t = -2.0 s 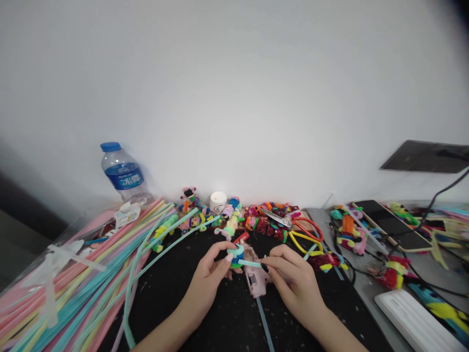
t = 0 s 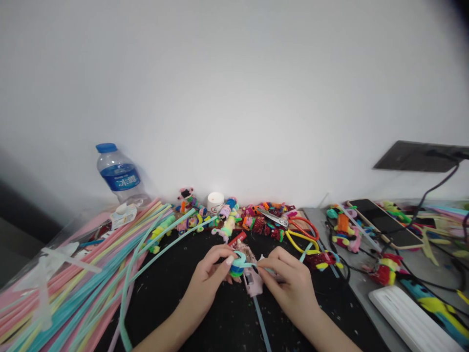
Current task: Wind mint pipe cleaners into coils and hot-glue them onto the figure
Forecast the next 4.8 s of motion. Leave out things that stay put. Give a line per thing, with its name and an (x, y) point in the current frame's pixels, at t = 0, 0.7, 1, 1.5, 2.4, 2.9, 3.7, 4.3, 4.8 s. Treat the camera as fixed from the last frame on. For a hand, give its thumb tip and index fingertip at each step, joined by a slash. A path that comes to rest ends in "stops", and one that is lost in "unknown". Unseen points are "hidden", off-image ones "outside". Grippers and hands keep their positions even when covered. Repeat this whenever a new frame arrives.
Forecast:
blue and green pipe cleaner figure: (237, 267) (237, 264) (238, 265) (239, 266) (239, 267) (238, 268) (244, 277) stops
mint pipe cleaner: (253, 265) (252, 267) (252, 267) (253, 264) (252, 268) (253, 265) (265, 267) stops
left hand: (234, 257)/(239, 260) (239, 268)/(237, 263) (239, 268)/(239, 263) (237, 265)/(239, 261) (238, 266)/(240, 264) (238, 262)/(239, 260) (240, 268)/(243, 265) stops
right hand: (262, 265)/(256, 270) (259, 266)/(254, 272) (259, 267)/(254, 273) (261, 265)/(255, 271) (258, 269)/(253, 275) (263, 265)/(261, 273) (262, 264)/(266, 275) (263, 265)/(264, 277) (264, 266)/(263, 279)

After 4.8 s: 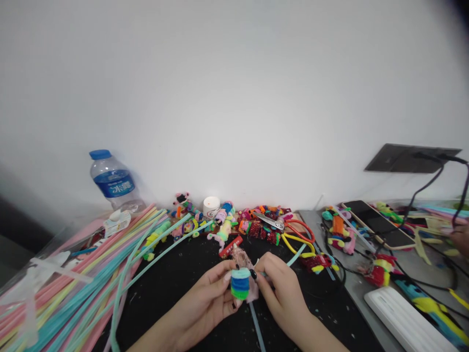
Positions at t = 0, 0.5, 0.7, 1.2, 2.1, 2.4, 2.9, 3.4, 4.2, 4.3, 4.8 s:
mint pipe cleaner: (260, 274) (259, 272) (259, 272) (253, 277) (294, 256) (293, 255) (254, 272) (257, 271) (260, 273) (261, 274) (263, 276)
right hand: (259, 271)/(258, 285) (259, 270)/(254, 280) (259, 271)/(252, 280) (257, 275)/(248, 285) (255, 273)/(247, 281) (255, 272)/(246, 278) (257, 268)/(248, 275) (255, 271)/(246, 273) (256, 274)/(250, 280) (256, 273)/(251, 282) (255, 273)/(252, 286)

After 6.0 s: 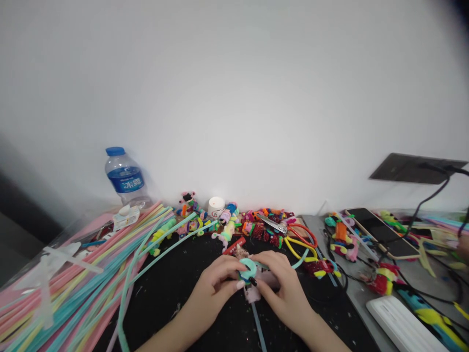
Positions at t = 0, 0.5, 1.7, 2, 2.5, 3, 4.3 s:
blue and green pipe cleaner figure: (248, 274) (248, 275) (231, 257) (232, 258) (226, 253) (236, 265) (231, 259)
mint pipe cleaner: (262, 268) (262, 268) (258, 263) (259, 263) (266, 248) (284, 298) (259, 308)
pink hot glue gun: (253, 291) (253, 291) (253, 291) (253, 291) (253, 291) (253, 291) (253, 271)
left hand: (242, 282)/(248, 273) (241, 277)/(249, 277) (232, 263)/(229, 256) (233, 265)/(228, 250) (224, 252)/(223, 241) (236, 266)/(238, 255) (232, 265)/(232, 261)
right hand: (257, 277)/(250, 262) (257, 280)/(250, 264) (262, 268)/(255, 259) (263, 267)/(256, 258) (270, 268)/(266, 271) (264, 279)/(269, 288) (246, 296)/(248, 300)

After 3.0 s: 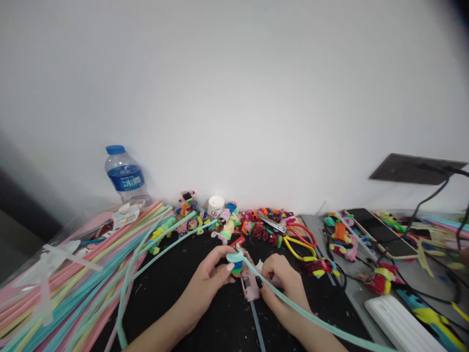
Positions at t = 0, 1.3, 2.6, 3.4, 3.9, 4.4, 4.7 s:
mint pipe cleaner: (282, 297) (258, 307) (214, 294) (210, 295) (206, 295) stops
pink hot glue gun: (250, 283) (251, 270) (272, 280) (274, 278) (275, 276) (274, 274) (273, 273)
left hand: (235, 265)/(237, 255) (231, 265)/(231, 260) (229, 254)/(228, 249) stops
right hand: (263, 278)/(267, 288) (245, 295)/(246, 299) (261, 285)/(269, 293) (263, 285)/(275, 293) (264, 281)/(277, 292) (265, 279)/(274, 292) (265, 278)/(271, 289)

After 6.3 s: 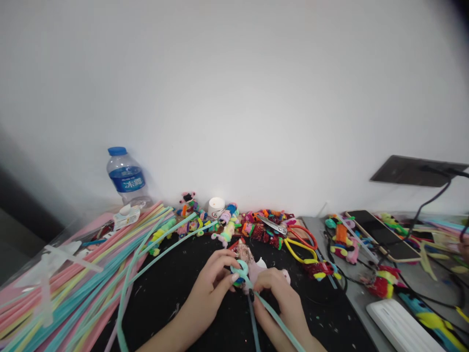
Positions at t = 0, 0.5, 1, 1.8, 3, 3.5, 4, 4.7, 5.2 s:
blue and green pipe cleaner figure: (240, 275) (241, 280) (244, 286) (244, 295) (246, 295) (247, 292) (243, 284) stops
mint pipe cleaner: (268, 308) (287, 304) (300, 308) (299, 314) (287, 318) (287, 317) (284, 308) stops
left hand: (237, 275)/(242, 273) (240, 273)/(241, 271) (241, 277)/(246, 270) (239, 281)/(244, 276) (240, 287)/(246, 277) (242, 282)/(246, 273) (248, 295)/(240, 272) (245, 287)/(245, 274) (246, 288)/(244, 276)
right hand: (259, 294)/(257, 297) (262, 283)/(267, 302) (263, 279)/(269, 299) (264, 285)/(265, 309) (259, 284)/(250, 301) (261, 279)/(257, 299) (258, 281)/(256, 293) (258, 284)/(252, 291) (260, 283)/(253, 290)

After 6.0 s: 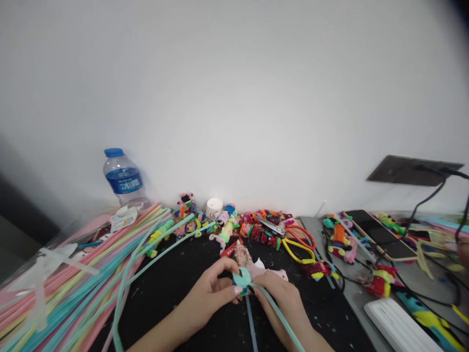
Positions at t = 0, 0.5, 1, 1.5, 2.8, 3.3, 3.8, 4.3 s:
left hand: (243, 289)/(239, 278) (242, 290)/(238, 277) (244, 293)/(240, 280) (244, 292)/(241, 279) (244, 292)/(243, 265) (243, 294)/(247, 282) (243, 287)/(241, 275) (240, 286)/(242, 281)
right hand: (256, 286)/(249, 290) (255, 288)/(249, 294) (255, 288)/(248, 286) (256, 286)/(248, 285) (259, 280)/(254, 279) (256, 284)/(248, 285) (262, 288)/(258, 294) (263, 287)/(262, 301)

